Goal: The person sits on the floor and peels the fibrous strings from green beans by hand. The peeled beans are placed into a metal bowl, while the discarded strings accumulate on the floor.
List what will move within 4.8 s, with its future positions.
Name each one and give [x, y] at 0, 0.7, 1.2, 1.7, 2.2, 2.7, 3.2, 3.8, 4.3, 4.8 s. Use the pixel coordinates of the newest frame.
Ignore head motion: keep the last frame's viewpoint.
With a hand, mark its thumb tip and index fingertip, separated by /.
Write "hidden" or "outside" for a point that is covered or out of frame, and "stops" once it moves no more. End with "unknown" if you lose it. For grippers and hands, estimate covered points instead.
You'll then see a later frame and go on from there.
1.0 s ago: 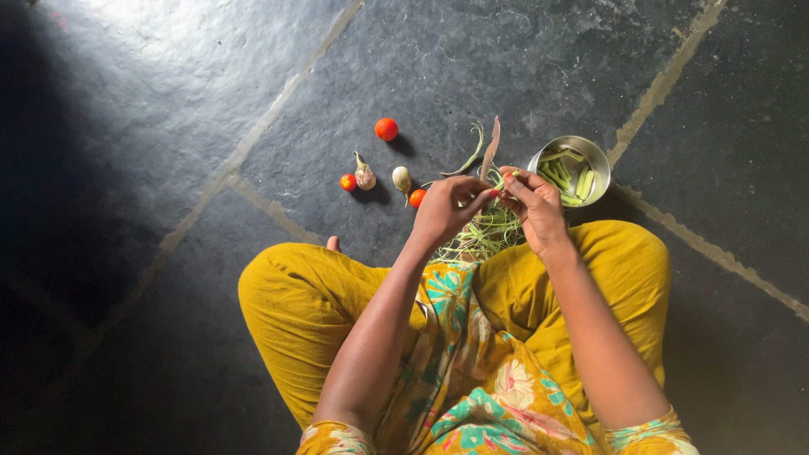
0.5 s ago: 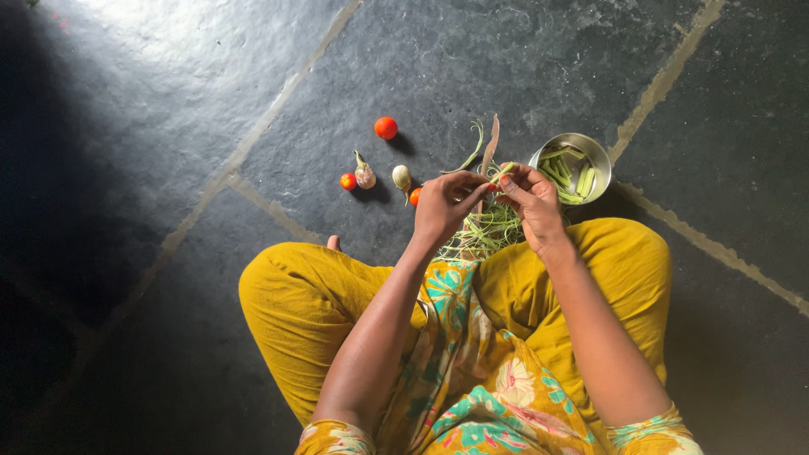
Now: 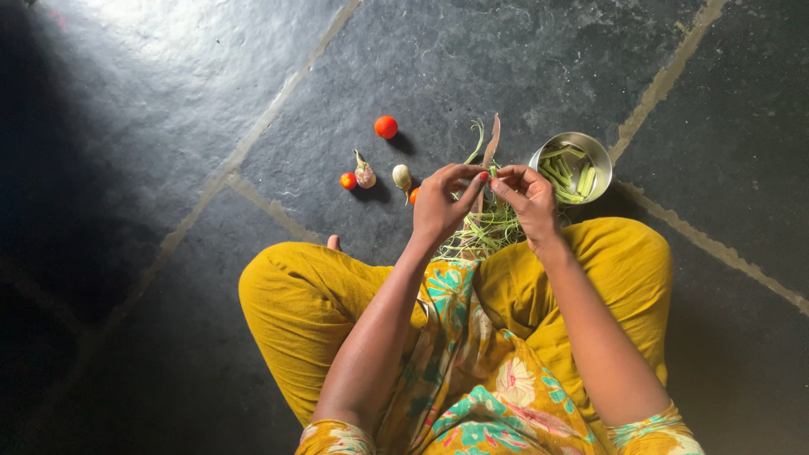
green bean piece: [493, 173] [483, 184] [481, 187] [482, 186] [481, 184] [481, 187] [477, 192] [481, 186] stops
left hand: [483, 178]/[481, 170] [472, 182]/[474, 177] [470, 184]/[476, 181] [474, 182]/[481, 181] [472, 183]/[478, 180] [474, 184]/[478, 181] [470, 185]/[475, 186] [478, 180]/[478, 175] [479, 185]/[474, 171] [468, 187]/[466, 170]
right hand: [494, 184]/[498, 175] [485, 192]/[488, 182] [484, 197]/[484, 187] stops

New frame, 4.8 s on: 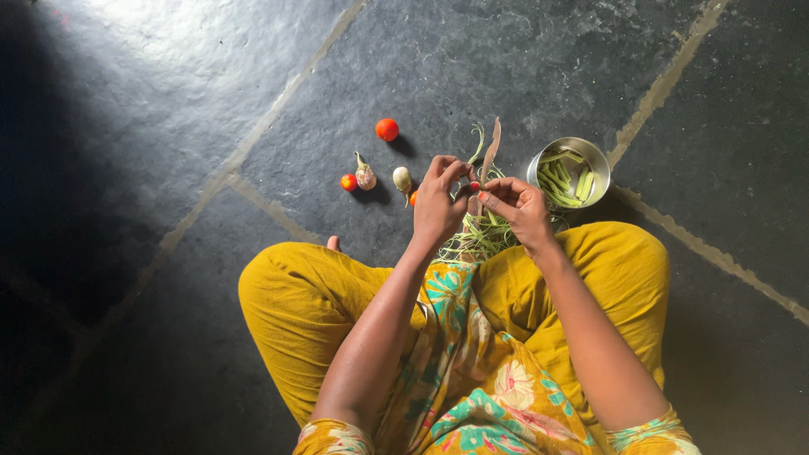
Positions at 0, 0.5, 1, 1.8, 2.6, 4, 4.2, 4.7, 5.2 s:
green bean piece: [482, 187] [487, 186] [489, 178] [516, 171] [499, 180] [481, 189] [483, 189] [511, 178] [545, 166]
left hand: [469, 189]/[468, 171] [474, 178]/[471, 164] [477, 174]/[480, 166] [500, 203]/[500, 196] [497, 205]/[489, 189] [474, 184]/[473, 179] [472, 184]/[474, 179] [472, 187]/[474, 184] [477, 182]/[476, 188]
right hand: [484, 198]/[485, 190] [492, 190]/[487, 182] [497, 186]/[498, 177] [521, 170]/[514, 166] [502, 183]/[494, 182] [485, 198]/[484, 189] [485, 196]/[485, 188] [510, 179]/[510, 174] [552, 165]/[545, 152]

